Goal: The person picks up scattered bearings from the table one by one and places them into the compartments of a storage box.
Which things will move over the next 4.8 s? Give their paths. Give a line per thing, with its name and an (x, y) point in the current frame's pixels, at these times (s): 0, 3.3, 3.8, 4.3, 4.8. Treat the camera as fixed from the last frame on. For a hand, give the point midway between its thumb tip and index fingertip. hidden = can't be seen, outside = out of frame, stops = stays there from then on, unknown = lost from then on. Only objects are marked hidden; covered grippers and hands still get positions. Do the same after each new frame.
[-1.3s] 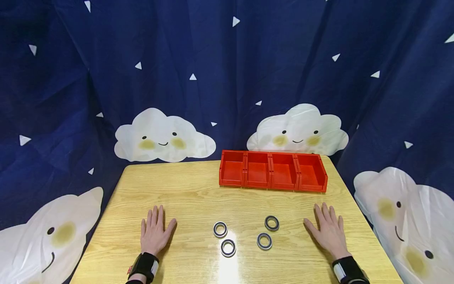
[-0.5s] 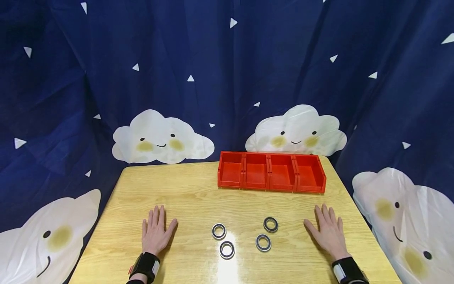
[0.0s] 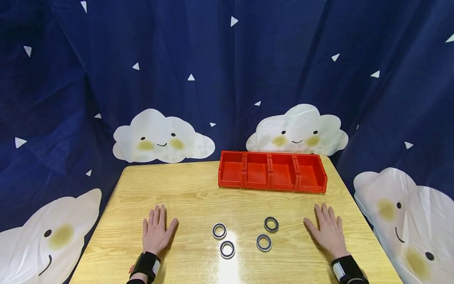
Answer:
red four-compartment storage box: (271, 172) (267, 173) (254, 175) (243, 179) (238, 186)

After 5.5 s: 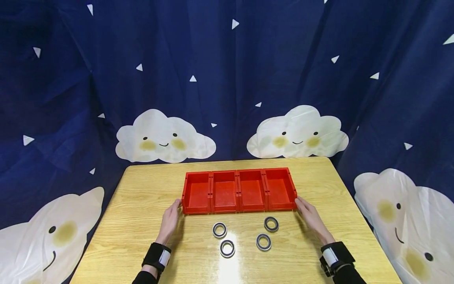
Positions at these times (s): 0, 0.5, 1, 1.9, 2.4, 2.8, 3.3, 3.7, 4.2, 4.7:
left hand: (182, 199) (183, 199) (186, 196) (206, 209) (208, 213) (209, 214) unknown
right hand: (299, 196) (300, 196) (302, 200) (290, 228) (283, 232) (279, 233) (277, 232) stops

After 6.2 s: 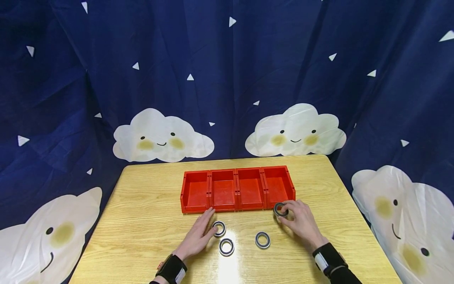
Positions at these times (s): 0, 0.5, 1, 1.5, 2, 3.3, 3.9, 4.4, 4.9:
black and silver ring bearing: (281, 209) (284, 203) (283, 196) (279, 189) (276, 186) (275, 191) stops
left hand: (217, 219) (223, 221) (227, 222) stops
right hand: (283, 216) (284, 209) (283, 201) (280, 194) (276, 190) (276, 193) stops

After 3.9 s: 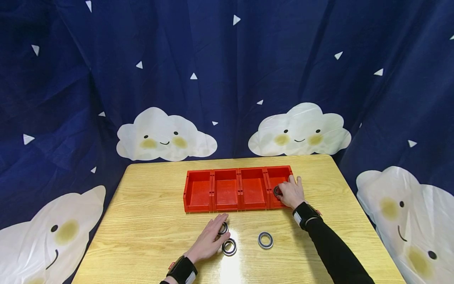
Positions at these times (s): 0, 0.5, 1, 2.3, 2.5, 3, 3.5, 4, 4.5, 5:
right hand: (281, 194) (282, 196) (281, 195) (277, 189) (277, 190) (277, 194) (277, 199) (275, 213) (275, 224) (272, 230)

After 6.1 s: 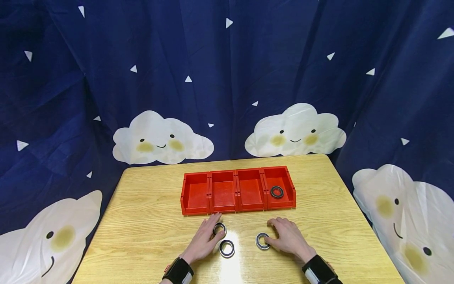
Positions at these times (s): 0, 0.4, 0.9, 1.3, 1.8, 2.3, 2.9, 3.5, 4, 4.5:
black and silver ring bearing: (263, 241) (263, 241) (263, 241) (263, 241) (263, 241) (264, 237) (263, 231) (262, 223) (260, 215) (259, 208)
right hand: (268, 232) (267, 232) (264, 233) (260, 238) (262, 242) (263, 238) (263, 232) (261, 223) (259, 216) (258, 208)

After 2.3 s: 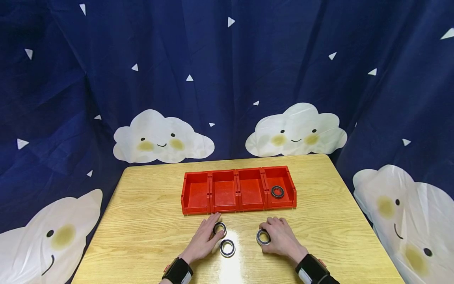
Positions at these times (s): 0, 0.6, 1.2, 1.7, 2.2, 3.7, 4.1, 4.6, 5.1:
black and silver ring bearing: (264, 237) (264, 231) (262, 222) (261, 215) (259, 207) (253, 188) (252, 190) (252, 192) (252, 194)
right hand: (263, 238) (263, 231) (261, 223) (260, 215) (258, 208) (254, 188) (252, 189) (252, 192) (254, 193)

